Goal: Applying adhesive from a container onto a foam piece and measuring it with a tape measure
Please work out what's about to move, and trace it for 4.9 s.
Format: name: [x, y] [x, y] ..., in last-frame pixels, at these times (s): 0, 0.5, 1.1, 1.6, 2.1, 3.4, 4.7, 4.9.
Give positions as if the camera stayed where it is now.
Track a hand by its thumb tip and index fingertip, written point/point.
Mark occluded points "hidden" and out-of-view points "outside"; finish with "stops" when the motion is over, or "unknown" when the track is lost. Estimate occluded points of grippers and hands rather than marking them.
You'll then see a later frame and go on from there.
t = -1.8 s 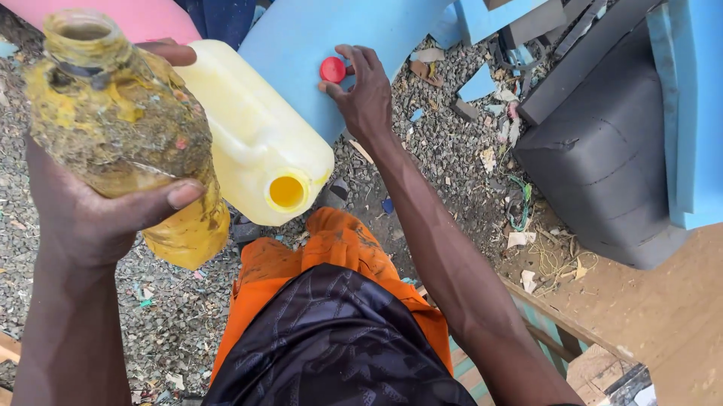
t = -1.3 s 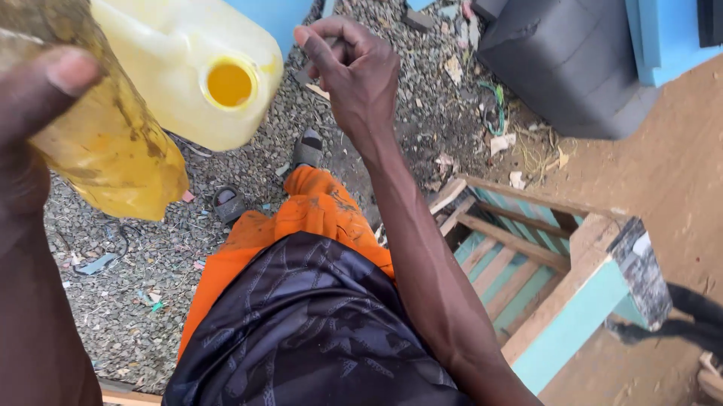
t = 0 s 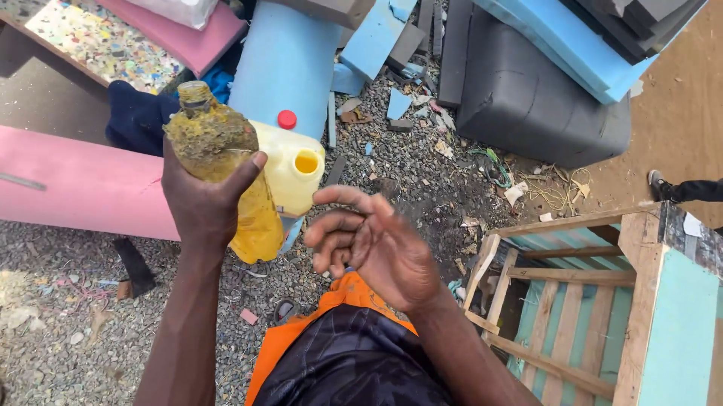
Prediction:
glue-crusted plastic bottle: [226, 169] [234, 178] [247, 190] [259, 183] [281, 259] [274, 261] [296, 249] [295, 247]
yellow adhesive jerrycan: [288, 167] [288, 167] [288, 167] [313, 173] [257, 127] [48, 49] [127, 3] [132, 2]
left hand: [263, 155]/[213, 127] [275, 162]/[219, 136] [285, 175]/[216, 133] [304, 176]/[216, 134] [321, 246]/[248, 237] [328, 275]/[247, 229] [350, 260]/[272, 219] [350, 259]/[268, 216]
right hand: [379, 201]/[320, 202] [353, 217]/[335, 214] [325, 149]/[329, 145] [225, 129]/[235, 161] outside/[221, 27] outside/[204, 63] [174, 25]/[264, 68] [178, 24]/[268, 65]

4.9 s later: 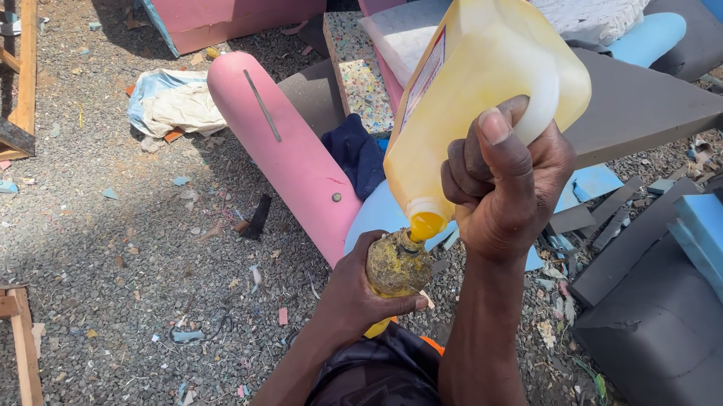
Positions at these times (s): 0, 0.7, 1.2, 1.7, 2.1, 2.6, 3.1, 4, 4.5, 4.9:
yellow adhesive jerrycan: [481, 107] [481, 102] [487, 101] [489, 99] [493, 102] [500, 103] [510, 111] [509, 124] [510, 127] [513, 130]
left hand: [428, 305]/[393, 239] [427, 303]/[392, 239] [426, 302]/[392, 237] [425, 301]/[391, 239] [423, 303]/[389, 240] [422, 305]/[390, 242] [426, 309]/[396, 246] [424, 317]/[394, 253] stops
right hand: [489, 121]/[503, 155] [489, 117]/[501, 150] [492, 113]/[509, 150] [492, 112]/[508, 147] [495, 114]/[511, 146] [506, 118]/[516, 151] [516, 122]/[525, 161] [518, 133]/[529, 167] [521, 138]/[529, 168] [520, 141]/[532, 176]

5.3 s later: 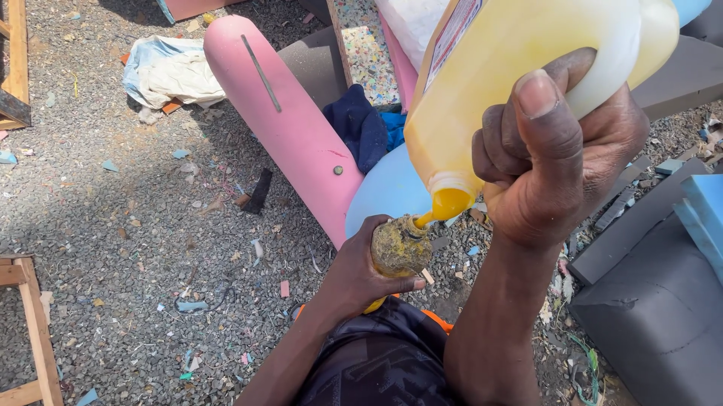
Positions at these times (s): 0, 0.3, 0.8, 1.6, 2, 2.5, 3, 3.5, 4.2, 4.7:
yellow adhesive jerrycan: [529, 70] [527, 67] [521, 59] [522, 49] [526, 52] [530, 56] [533, 62] [534, 65] [532, 68] [508, 59]
right hand: [535, 86]/[547, 132] [533, 83]/[543, 126] [529, 77]/[544, 122] [529, 67]/[540, 111] [532, 69]/[545, 110] [539, 72]/[550, 116] [539, 75]/[554, 120] [539, 80]/[551, 126] [537, 81]/[552, 124] [514, 69]/[528, 116]

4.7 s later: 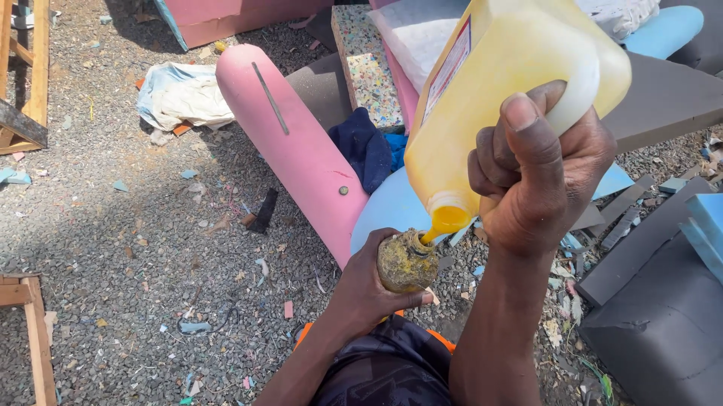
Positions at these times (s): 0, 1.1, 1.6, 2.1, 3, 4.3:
glue-crusted plastic bottle: [407, 265] [395, 267] [351, 249] [115, 381] [409, 253] [419, 238]
yellow adhesive jerrycan: [508, 96] [485, 156] [469, 180] [467, 189] [432, 204] [442, 196]
left hand: [433, 300]/[401, 238] [432, 294]/[391, 231] [381, 268]/[335, 231] [157, 352]/[89, 385] [438, 271]/[399, 208] [447, 255]/[410, 188]
right hand: [515, 106]/[529, 148] [490, 97]/[505, 147] [506, 106]/[518, 144] [483, 126]/[497, 146] [428, 219]/[423, 204] [488, 203]/[475, 179]

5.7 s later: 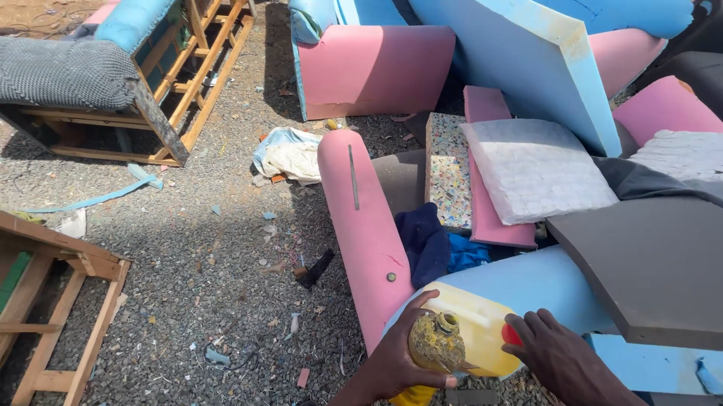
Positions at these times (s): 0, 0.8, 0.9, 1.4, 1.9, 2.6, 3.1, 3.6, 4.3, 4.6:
glue-crusted plastic bottle: [433, 350] [432, 351] [436, 352] [439, 349] [436, 359] [432, 367] [445, 371] [461, 388] outside [443, 403]
red screw cap: [513, 334] [520, 336] [524, 337] [527, 335] [525, 340] [510, 348] [515, 341] [534, 351] [564, 366] hidden
left hand: [453, 384]/[439, 296] [446, 392]/[441, 327] [444, 393]/[441, 326] [445, 385]/[437, 326] [446, 399]/[443, 336] [455, 399]/[446, 338] [469, 405]/[458, 341] outside/[467, 356] outside/[486, 384] outside/[448, 377]
right hand: [509, 351]/[510, 334] [505, 341]/[530, 329] [510, 345]/[525, 328] [523, 354]/[514, 325] [513, 351]/[524, 331] [497, 348]/[512, 335] [508, 334]/[522, 327] [517, 343]/[540, 335] [546, 351]/[571, 347] outside/[499, 345]

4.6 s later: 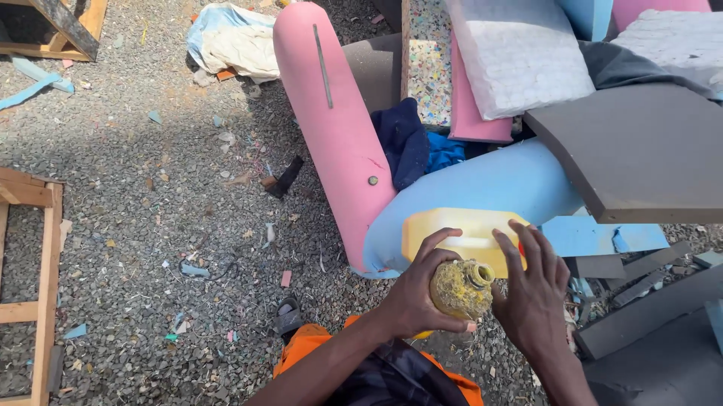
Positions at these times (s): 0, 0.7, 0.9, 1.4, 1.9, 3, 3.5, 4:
glue-crusted plastic bottle: [459, 291] [258, 238] [224, 218] [234, 132] [282, 144] [278, 283] [309, 300] [303, 315]
yellow adhesive jerrycan: [465, 241] [446, 255] [451, 219] [394, 31] [373, 59] [378, 84] stops
red screw cap: hidden hidden hidden [446, 91] hidden [395, 82] stops
small dark bottle cap: [373, 180] [373, 180] [373, 180] [373, 180] [373, 180] [285, 200] [280, 287] hidden
left hand: [474, 330]/[462, 268] [277, 259]/[263, 215] [250, 231]/[229, 195] [264, 141]/[232, 117] [312, 141]/[271, 135] [314, 265]/[252, 273] [334, 270]/[277, 285] [330, 285]/[274, 304]
right hand: [502, 288]/[503, 234] [458, 286]/[486, 283] [472, 210]/[505, 215] [418, 40]/[426, 53] [381, 77]/[388, 64] [305, 206]/[290, 201] [302, 270]/[280, 278] [295, 292]/[285, 282]

